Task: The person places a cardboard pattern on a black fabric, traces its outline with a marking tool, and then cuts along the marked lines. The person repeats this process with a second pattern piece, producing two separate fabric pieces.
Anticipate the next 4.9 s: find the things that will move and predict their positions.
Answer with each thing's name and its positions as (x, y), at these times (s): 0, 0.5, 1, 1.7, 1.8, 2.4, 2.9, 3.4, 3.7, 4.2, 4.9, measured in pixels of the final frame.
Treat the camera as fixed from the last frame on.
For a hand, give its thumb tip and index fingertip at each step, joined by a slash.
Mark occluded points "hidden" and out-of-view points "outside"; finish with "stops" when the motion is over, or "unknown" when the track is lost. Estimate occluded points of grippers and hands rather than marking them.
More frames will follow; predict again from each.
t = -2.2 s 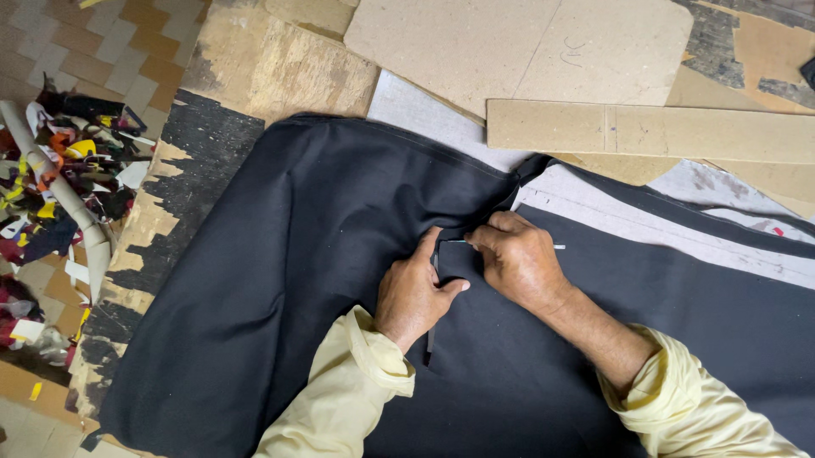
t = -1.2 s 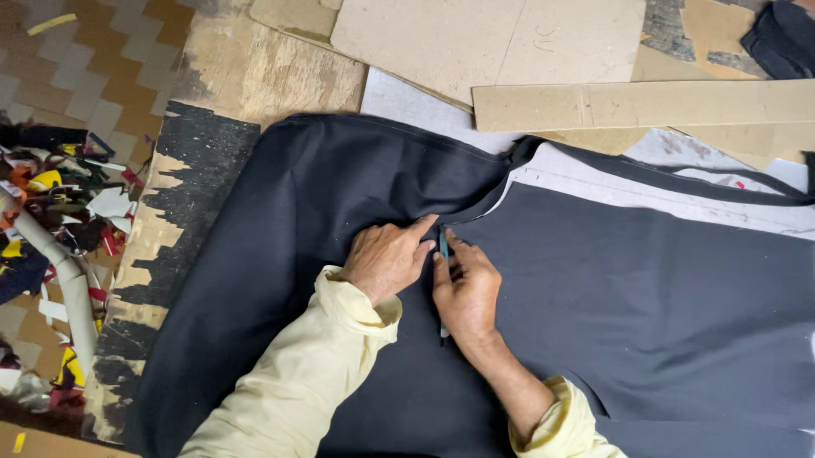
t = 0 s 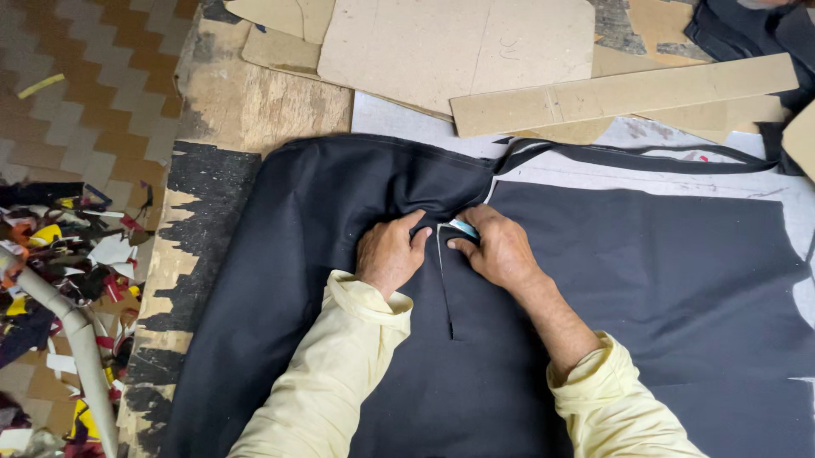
teal cutting blade: (469, 230) (733, 264) (793, 323) (784, 275) (767, 274) (758, 273) (752, 272) (535, 209) (536, 188) (537, 156) (666, 321)
black fabric panel: (630, 280) (683, 286) (668, 282) (634, 269) (645, 271) (814, 215) (791, 99) stops
long black fabric strip: (637, 159) (637, 159) (637, 159) (637, 159) (637, 159) (637, 159) (637, 159) (637, 159) (637, 159) (663, 150) (566, 282)
left hand: (428, 230)/(420, 215) (420, 224)/(411, 209) (640, 296)/(599, 269) (609, 264)/(601, 235) (643, 259)/(636, 237) outside (492, 205)/(482, 171) (462, 173)/(459, 153) (457, 171)/(455, 157) (439, 172)/(441, 162) (451, 168)/(445, 141)
right hand: (451, 244)/(460, 217) (713, 246)/(708, 250) (751, 307)/(763, 284) (774, 268)/(780, 261) (770, 269)/(778, 263) (759, 271)/(768, 264) (751, 270)/(760, 269) (529, 217)/(531, 187) (480, 164)/(475, 152) (533, 176)/(532, 141) (646, 328)/(636, 309)

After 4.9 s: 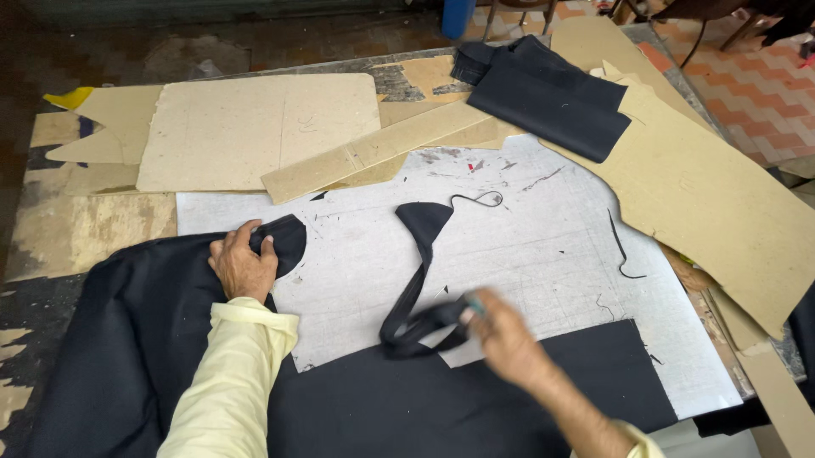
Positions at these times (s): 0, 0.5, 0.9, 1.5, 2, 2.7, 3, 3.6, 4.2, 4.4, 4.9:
teal cutting blade: (474, 307) (413, 225) (550, 369) (614, 370) (667, 371) hidden hidden (669, 234) (582, 222) (599, 296) (607, 325)
large black fabric sheet: (274, 388) (274, 388) (274, 388) (301, 396) (347, 413) (361, 397) (360, 404) (275, 297) (322, 297) (295, 304) (290, 292)
long black fabric strip: (414, 299) (433, 262) (511, 376) hidden hidden hidden hidden hidden hidden hidden hidden
left hand: (272, 233)/(259, 213) outside unknown
right hand: (457, 318)/(453, 304) (400, 237)/(409, 214) (538, 353)/(540, 343) (600, 403)/(607, 401) (608, 362)/(614, 360) unknown

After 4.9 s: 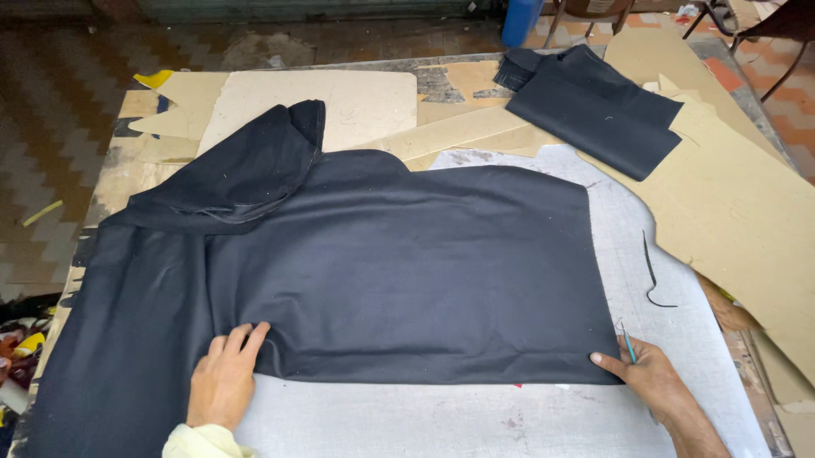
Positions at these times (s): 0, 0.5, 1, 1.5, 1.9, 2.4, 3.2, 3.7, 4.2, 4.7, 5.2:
teal cutting blade: (632, 352) (656, 371) (611, 287) (618, 238) stops
large black fabric sheet: (318, 274) (322, 298) (309, 304) (299, 300) stops
cardboard pattern marked 46: (312, 109) (312, 109) (312, 109) (312, 109) (312, 109) (312, 109) (312, 109) (310, 110) (339, 61) (437, 110) (428, 320)
left hand: (237, 365)/(262, 321) (168, 411)/(205, 373) (320, 384)/(314, 324) (337, 260)/(309, 223) (334, 233)/(306, 200) (334, 228)/(304, 196) (374, 373)/(347, 319) (364, 333)/(343, 306) (358, 333)/(347, 309) (371, 383)/(336, 325) (309, 375)/(306, 361)
right hand: (594, 356)/(604, 347) (609, 369)/(632, 353) (574, 286)/(586, 291) (536, 237)/(566, 198) (343, 259)/(344, 203) (323, 398)/(298, 376) (536, 336)/(580, 298) (368, 91)/(388, 77) (401, 44)/(402, 39) (539, 138)/(534, 121) (564, 371)/(565, 345)

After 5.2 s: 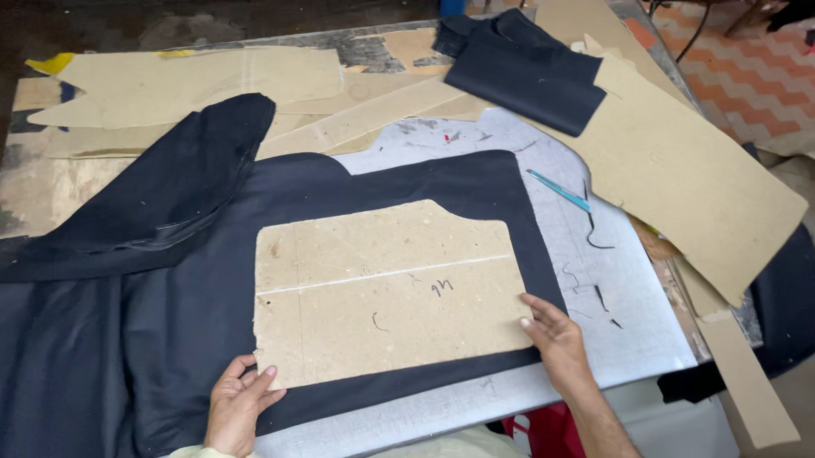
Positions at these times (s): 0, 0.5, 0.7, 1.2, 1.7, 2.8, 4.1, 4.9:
cardboard pattern marked 46: (392, 295) (414, 316) (416, 315) (418, 313) (424, 308) (428, 307) (440, 306) (430, 305)
left hand: (274, 365)/(270, 353) (310, 402)/(286, 372) (315, 419)/(286, 379) (319, 422)/(291, 373) (323, 419)/(306, 381) (330, 417)/(327, 388) (333, 413)/(330, 384) (287, 420)/(265, 406)
right hand: (523, 323)/(523, 299) (543, 337)/(548, 322) (539, 358)/(550, 327) (543, 367)/(555, 325) (550, 338)/(559, 332) (564, 335)/(564, 331) (580, 270)/(593, 251) (561, 229)/(572, 217)

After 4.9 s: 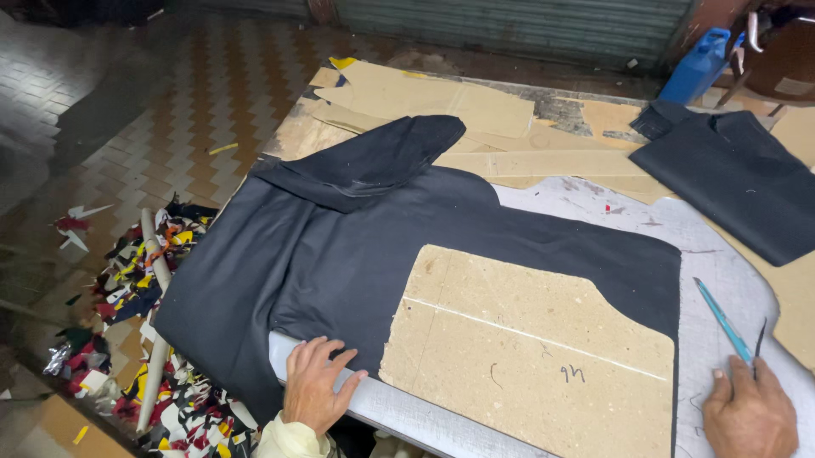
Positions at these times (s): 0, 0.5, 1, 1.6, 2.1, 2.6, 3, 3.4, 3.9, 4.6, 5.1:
teal cutting blade: (725, 323) (733, 348) (794, 440) (453, 261) (452, 264) (488, 278) (593, 305) (646, 305) (597, 306) (702, 371) (729, 430)
left hand: (362, 374)/(353, 353) (340, 343)/(327, 341) (434, 291)/(439, 270) (439, 307)/(440, 273) (440, 309)/(440, 274) (440, 315)/(438, 274) (435, 324)/(434, 279) (445, 312)/(434, 278) (581, 354)/(584, 297) (583, 360)/(579, 300) (627, 415)/(636, 358)
right hand: (718, 365)/(740, 360) (720, 349)/(735, 345) (770, 379)/(773, 367) (462, 264)/(452, 253) (455, 262)/(446, 256) (480, 278)/(467, 264) (583, 303)/(563, 287) (649, 306)/(624, 291) (609, 319)/(607, 304) (734, 387)/(709, 364) (720, 435)/(737, 417)

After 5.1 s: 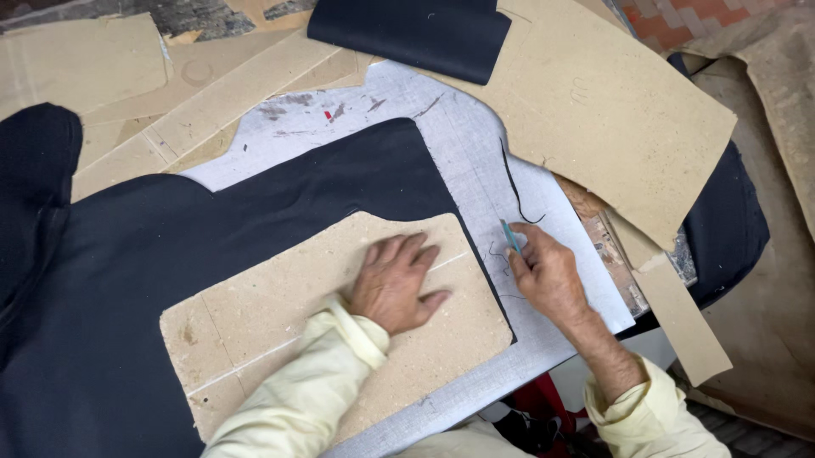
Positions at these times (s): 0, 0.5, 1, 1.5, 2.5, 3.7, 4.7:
teal cutting blade: (512, 239) (465, 225) (520, 357) (445, 340) (190, 317) outside outside
left hand: (449, 295)/(428, 240) (473, 320)/(447, 218) (479, 317)/(448, 218) (166, 414)/(105, 359) (200, 302)/(224, 292) (208, 295)/(234, 288) (185, 304)/(223, 298)
right hand: (509, 252)/(511, 228) (462, 229)/(458, 205) (524, 377)/(518, 349) (450, 355)/(444, 332) (189, 326)/(186, 301) outside/(256, 455) outside

